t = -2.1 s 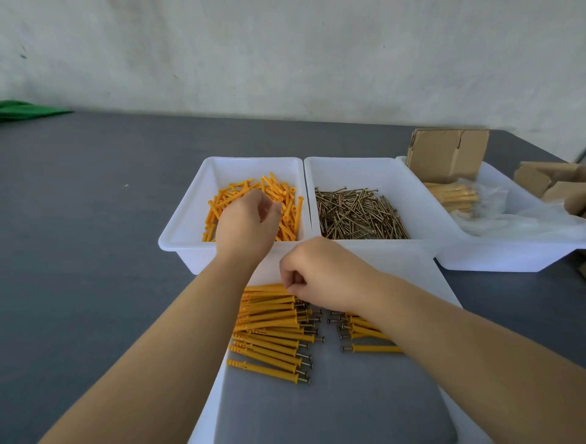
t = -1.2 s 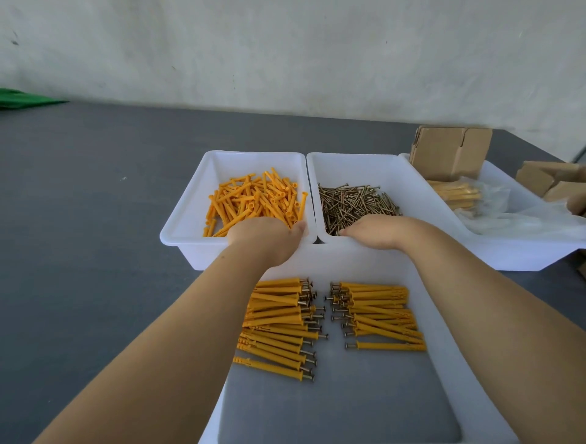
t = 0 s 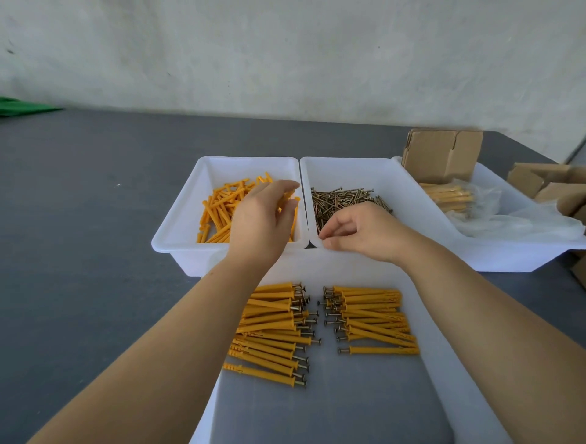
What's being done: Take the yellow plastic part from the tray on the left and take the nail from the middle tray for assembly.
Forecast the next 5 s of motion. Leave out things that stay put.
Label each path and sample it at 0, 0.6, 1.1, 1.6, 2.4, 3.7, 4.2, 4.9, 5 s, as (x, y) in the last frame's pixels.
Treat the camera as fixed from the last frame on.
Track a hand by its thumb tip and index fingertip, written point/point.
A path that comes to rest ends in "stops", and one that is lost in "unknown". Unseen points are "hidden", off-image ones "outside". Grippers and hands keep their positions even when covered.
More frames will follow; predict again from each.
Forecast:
yellow plastic wall plug: (284, 198) (280, 202) (295, 184) (311, 222) (296, 229) hidden hidden hidden hidden
metal nail: (322, 236) (346, 208) (341, 210) (352, 195) (319, 225) hidden hidden hidden hidden
yellow plastic wall plug: hidden hidden hidden hidden hidden hidden (272, 204) (285, 194) (287, 197)
metal nail: hidden hidden hidden hidden hidden hidden (332, 230) (348, 199) (342, 200)
left hand: (287, 196)/(294, 179) (295, 196)/(293, 178) (288, 189)/(299, 171) (296, 225)/(325, 207) (286, 212)/(303, 222) (286, 225)/(262, 256) (275, 211)/(285, 173) (272, 192)/(293, 186) (277, 204)/(300, 189)
right hand: (322, 244)/(318, 238) (356, 182)/(352, 179) (358, 180)/(354, 178) (383, 175)/(379, 173) (317, 220)/(316, 218) (336, 233)/(347, 242) (332, 241)/(334, 240) (346, 195)/(351, 169) (340, 197)/(343, 170)

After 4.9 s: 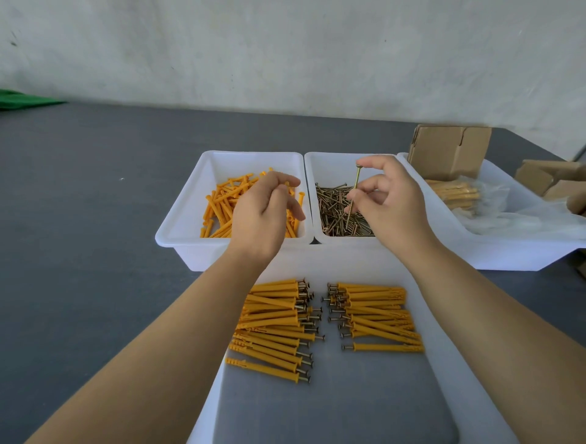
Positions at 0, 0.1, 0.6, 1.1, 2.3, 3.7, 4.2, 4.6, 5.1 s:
yellow plastic wall plug: (289, 189) (292, 192) (306, 204) (318, 217) (256, 341) (265, 340) stops
metal nail: (353, 195) (347, 196) (336, 197) (350, 189) hidden (307, 328) hidden hidden hidden
yellow plastic wall plug: hidden hidden hidden hidden hidden hidden (280, 185) (269, 165) (298, 217)
metal nail: hidden hidden hidden hidden hidden (354, 225) (352, 200) (381, 168) (321, 213)
left hand: (277, 187)/(299, 181) (281, 199)/(305, 184) (307, 191)/(311, 185) (316, 216)/(319, 239) (271, 214)/(272, 224) (284, 223)/(268, 248) (279, 197)/(285, 158) (264, 164)/(274, 146) (313, 214)/(314, 212)
right hand: (352, 191)/(357, 164) (346, 193)/(350, 165) (334, 196)/(338, 166) (355, 179)/(372, 160) (269, 335)/(275, 333) (355, 222)/(350, 220) (374, 182)/(367, 179) (382, 170)/(369, 159) (332, 213)/(319, 207)

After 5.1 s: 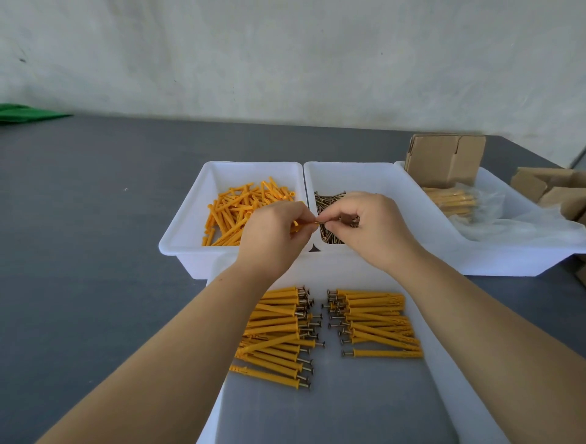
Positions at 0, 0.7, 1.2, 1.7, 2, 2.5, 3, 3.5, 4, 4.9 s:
yellow plastic wall plug: (298, 225) (302, 234) (292, 226) (263, 319) (261, 342) (266, 341) stops
metal nail: (320, 221) (324, 226) (317, 219) (301, 300) (303, 313) (306, 334) hidden hidden hidden hidden
yellow plastic wall plug: hidden hidden hidden hidden hidden hidden (282, 208) (292, 200) (288, 208) (299, 222)
metal nail: hidden hidden hidden hidden hidden hidden hidden (357, 216) (356, 208) (344, 198)
left hand: (312, 222)/(313, 220) (314, 230)/(319, 228) (303, 222)/(305, 203) (263, 217)/(266, 219) (283, 217)/(268, 243) (296, 214)/(297, 231) (281, 208)/(289, 196) (294, 201)/(304, 196) (298, 206)/(301, 199) (313, 218)/(313, 210)
right hand: (331, 221)/(318, 215) (323, 230)/(304, 204) (315, 219)/(304, 210) (285, 305)/(273, 302) (279, 329)/(280, 313) (341, 233)/(348, 237) (341, 240)/(342, 248) (350, 213)/(350, 214) (354, 209)/(351, 207) (350, 196)/(351, 189)

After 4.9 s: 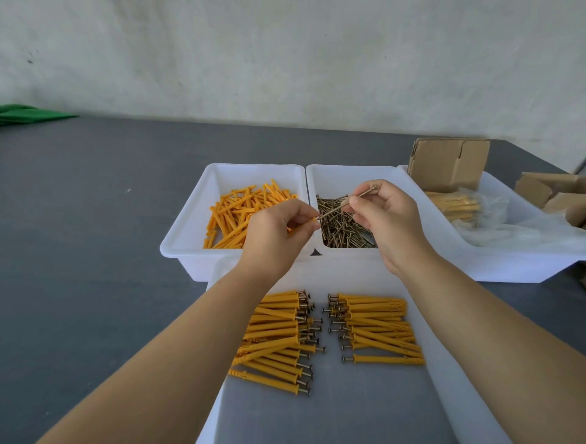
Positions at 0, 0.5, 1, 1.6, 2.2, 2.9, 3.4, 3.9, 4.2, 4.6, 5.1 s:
yellow plastic wall plug: (300, 225) (298, 227) (284, 274) (264, 337) hidden hidden hidden hidden hidden hidden hidden
metal nail: (346, 202) (321, 218) hidden hidden hidden hidden hidden hidden hidden hidden hidden
yellow plastic wall plug: hidden hidden hidden hidden hidden (276, 212) (297, 221) (311, 222) (309, 220) (309, 218) (302, 238)
metal nail: hidden hidden hidden hidden hidden hidden (341, 203) (346, 198) (335, 201) (332, 201) (325, 239)
left hand: (314, 222)/(315, 214) (315, 219)/(314, 205) (309, 231)/(314, 206) (280, 226)/(280, 222) (292, 230)/(270, 261) (277, 216)/(289, 199) (290, 213)/(287, 205) (300, 231)/(304, 219) (296, 219)/(316, 213) (310, 215)/(316, 222) (280, 212)/(298, 199)
right hand: (352, 200)/(353, 193) (325, 209)/(316, 202) (316, 242)/(305, 242) (284, 331)/(286, 329) (340, 241)/(345, 254) (348, 230)/(347, 226) (365, 190)/(359, 187) (361, 187)/(355, 184) (351, 188)/(345, 185) (346, 193)/(338, 190) (313, 245)/(314, 235)

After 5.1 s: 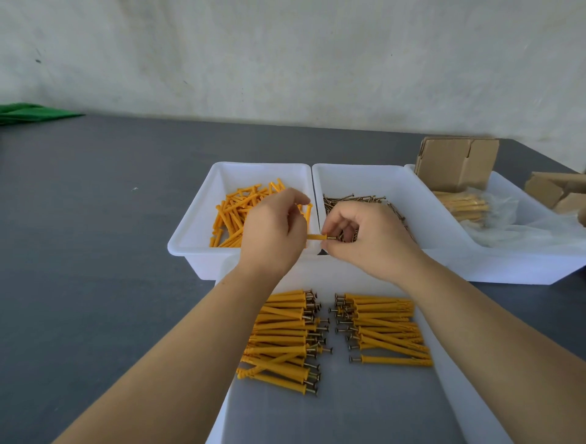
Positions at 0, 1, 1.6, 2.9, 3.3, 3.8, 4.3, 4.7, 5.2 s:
yellow plastic wall plug: hidden hidden hidden (323, 211) (309, 210) (315, 224) (315, 218) (311, 256) (273, 333)
metal nail: hidden hidden hidden (349, 219) (354, 212) (362, 195) (327, 212) hidden hidden
left hand: (288, 211)/(306, 198) (299, 232)/(276, 262) (285, 228)/(284, 245) (317, 232)/(314, 230) (312, 212)/(321, 210) (319, 223)/(332, 221) (315, 216)/(319, 197) (310, 219)/(323, 210) (282, 225)/(285, 217)
right hand: (321, 244)/(322, 234) (354, 215)/(357, 224) (350, 241)/(358, 259) (348, 206)/(344, 209) (355, 198)/(354, 183) (373, 183)/(380, 171) (329, 211)/(321, 193) (316, 258)/(318, 254) (291, 334)/(298, 322)

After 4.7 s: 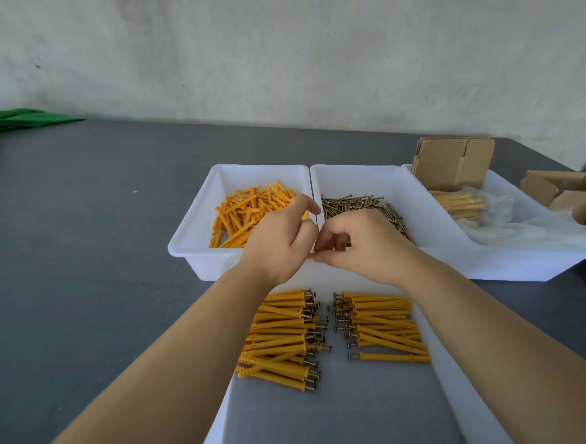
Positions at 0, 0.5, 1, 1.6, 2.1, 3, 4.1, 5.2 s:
yellow plastic wall plug: (309, 255) (272, 331) hidden hidden hidden hidden hidden hidden
yellow plastic wall plug: hidden hidden hidden (282, 210) (277, 208) (301, 209) (285, 252) hidden
metal nail: hidden hidden hidden hidden hidden hidden (347, 231) (312, 230)
left hand: (307, 219)/(320, 210) (281, 225)/(284, 218) (299, 234)/(277, 261) (281, 217)/(285, 193) (286, 199)/(293, 180) (293, 214)/(299, 195) (293, 218)/(305, 201) (327, 239)/(323, 190)
right hand: (314, 257)/(316, 253) (290, 332)/(297, 320) (344, 234)/(358, 242) (344, 239)/(349, 246) (345, 240)/(343, 249) (356, 245)/(351, 250) (356, 230)/(350, 217) (317, 231)/(313, 229)

